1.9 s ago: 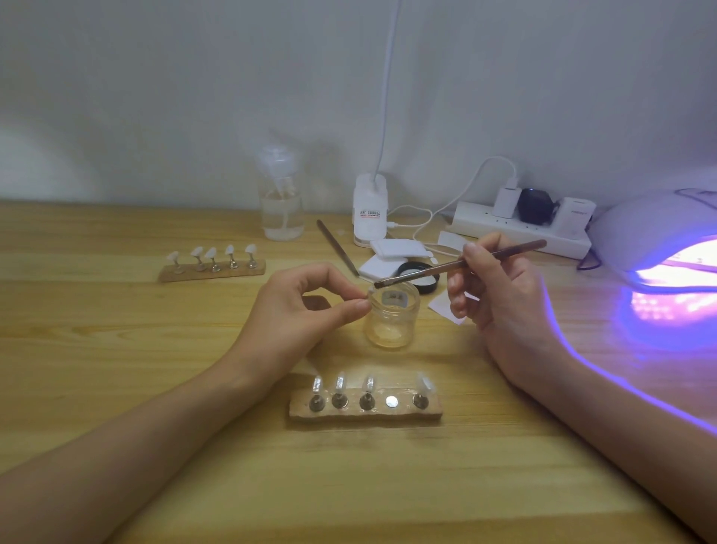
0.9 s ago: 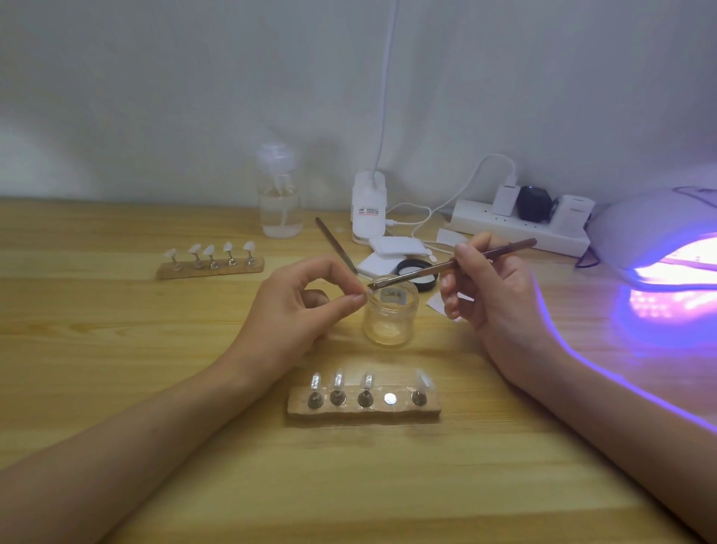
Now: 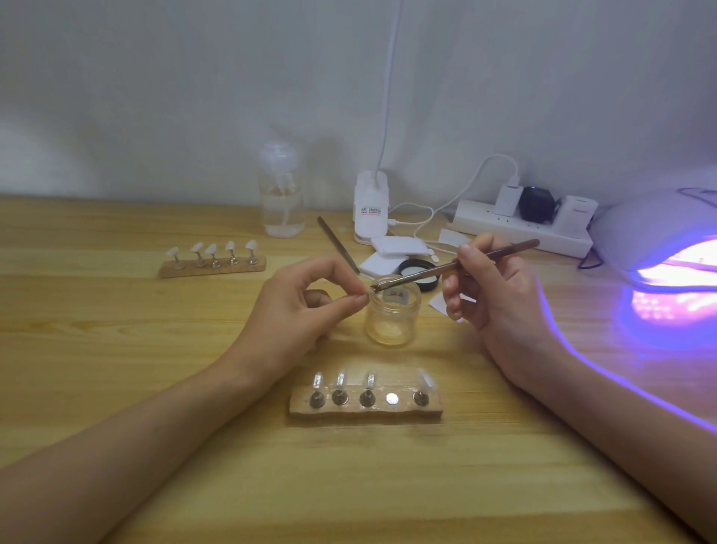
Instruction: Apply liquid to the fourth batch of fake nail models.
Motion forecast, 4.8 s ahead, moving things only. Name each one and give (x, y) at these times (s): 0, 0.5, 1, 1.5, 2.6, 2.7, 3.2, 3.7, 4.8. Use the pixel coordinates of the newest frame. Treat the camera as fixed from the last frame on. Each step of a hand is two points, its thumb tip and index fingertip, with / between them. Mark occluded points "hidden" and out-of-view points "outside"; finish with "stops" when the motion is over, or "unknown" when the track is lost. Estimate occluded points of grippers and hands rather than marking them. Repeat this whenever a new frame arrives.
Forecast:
brown nail brush: (455, 265) (462, 261) (460, 268) (457, 266) (505, 262) (498, 259) (457, 259) (461, 263) (454, 262)
fake nail on metal peg: (372, 292) (373, 291) (373, 294) (373, 293) (362, 276) (361, 275) (368, 287) stops
left hand: (368, 299)/(357, 301) (369, 300)/(361, 301) (370, 301)/(362, 302) (370, 302)/(362, 304) (358, 280)/(361, 283) (357, 281)/(360, 280) (366, 292)/(362, 288) (364, 292)/(364, 293) (366, 294)/(365, 296)
right hand: (456, 244)/(467, 265) (464, 240)/(476, 260) (458, 244)/(468, 264) (459, 244)/(467, 266) (507, 243)/(522, 262) (501, 237)/(514, 260) (463, 232)/(475, 257) stops

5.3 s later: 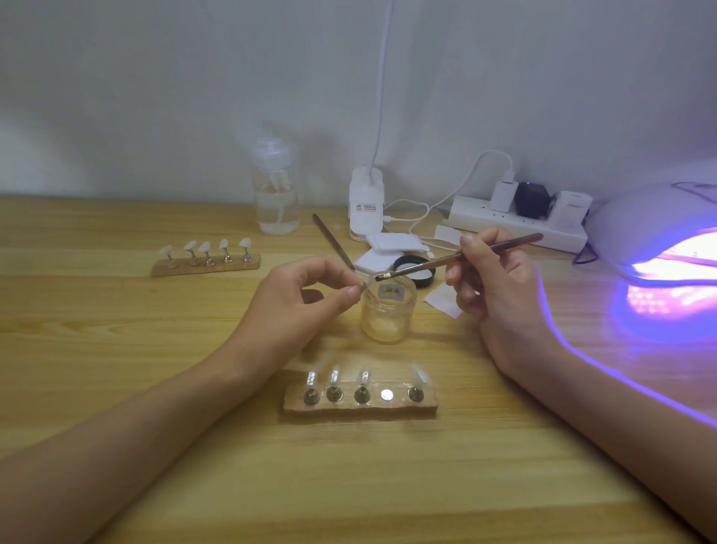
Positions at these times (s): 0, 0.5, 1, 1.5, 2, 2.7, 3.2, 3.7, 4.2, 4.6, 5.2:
brown nail brush: (458, 257) (452, 258) (459, 257) (501, 246) (523, 248) (511, 253) (506, 254) (502, 254) (499, 252) (477, 238) (436, 257)
fake nail on metal peg: (365, 285) (364, 285) (364, 284) (364, 285) (365, 289) (387, 310) (390, 385) stops
fake nail on metal peg: (417, 388) (417, 388) (417, 388) (417, 388) (417, 388) (417, 388) (417, 388) (417, 388) (420, 386) (377, 270) (350, 257)
left hand: (359, 289)/(359, 290) (359, 289)/(357, 291) (360, 289)/(358, 294) (360, 289)/(358, 293) (362, 294)/(361, 293) (403, 323)/(391, 316) (404, 393)/(386, 379) (432, 390)/(408, 371) (429, 390)/(419, 386) (406, 290)/(378, 281) (359, 270)/(356, 262)
right hand: (462, 231)/(474, 255) (454, 230)/(467, 255) (462, 232)/(475, 256) (506, 227)/(514, 242) (520, 242)/(523, 244) (509, 245)/(511, 247) (505, 244)/(508, 246) (499, 239)/(503, 243) (498, 236)/(502, 241) (479, 216)/(480, 234) (431, 233)/(435, 258)

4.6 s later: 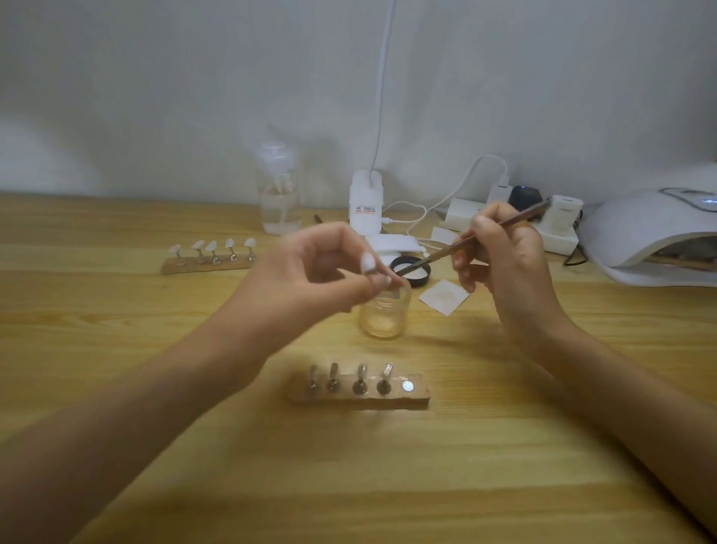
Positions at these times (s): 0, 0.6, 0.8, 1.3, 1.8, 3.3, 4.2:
brown nail brush: (468, 241) (430, 259) (448, 254) (451, 262) (449, 261) stops
fake nail on metal peg: (373, 270) (349, 258) (349, 264) (361, 284) (366, 286) (369, 292) (370, 293)
left hand: (399, 289)/(373, 281) (357, 270)/(354, 263) (354, 273)/(351, 271) (358, 291)/(353, 281) (361, 292)/(355, 292) (370, 301)/(357, 298) (373, 302)/(359, 300)
right hand: (470, 221)/(471, 238) (425, 236)/(428, 260) (454, 227)/(451, 248) (456, 244)/(463, 256) (451, 243)/(460, 256) (449, 242)/(455, 257) (447, 245)/(454, 260)

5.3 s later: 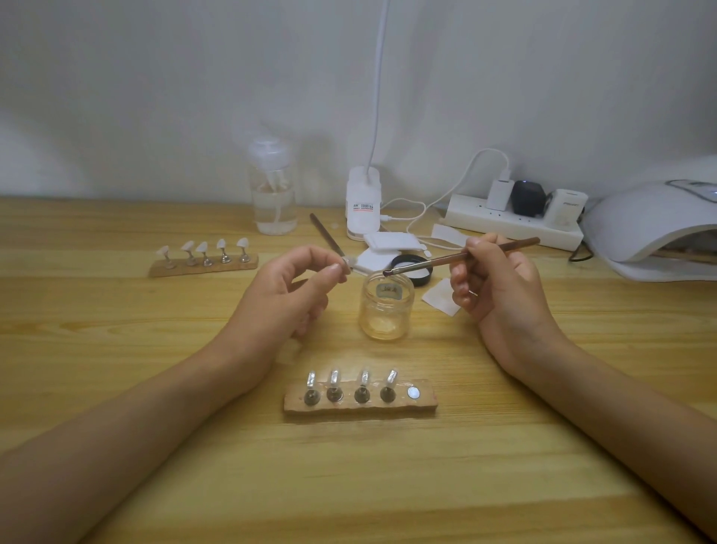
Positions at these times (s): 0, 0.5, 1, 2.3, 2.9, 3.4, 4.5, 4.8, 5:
fake nail on metal peg: (347, 266) (363, 282) (366, 283) stops
left hand: (342, 268)/(346, 272) (357, 283)/(355, 287) (361, 285)/(360, 288) (363, 288)/(358, 290) stops

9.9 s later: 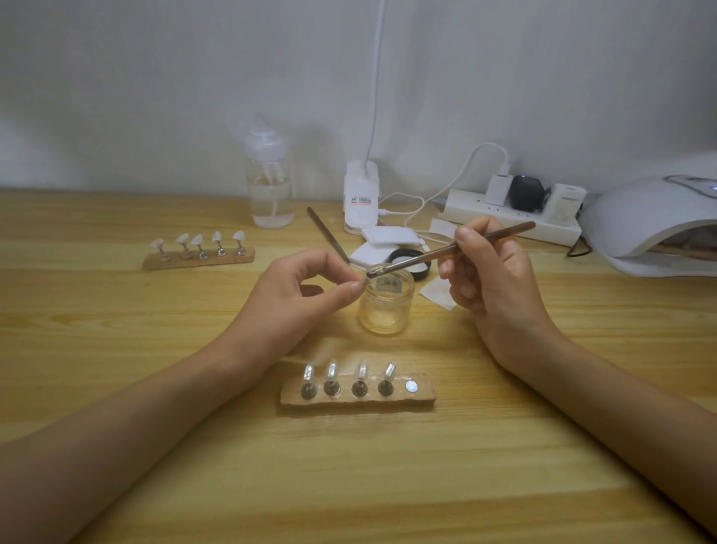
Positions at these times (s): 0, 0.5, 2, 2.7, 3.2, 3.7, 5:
brown nail brush: (450, 249) (457, 253) (476, 246) (445, 250) (447, 254) (457, 254) (451, 252)
right hand: (458, 226)/(463, 245) (458, 230)/(463, 246) (477, 225)/(483, 240) (455, 224)/(459, 246) (452, 228)/(460, 249) (462, 230)/(467, 248) (457, 227)/(460, 246)

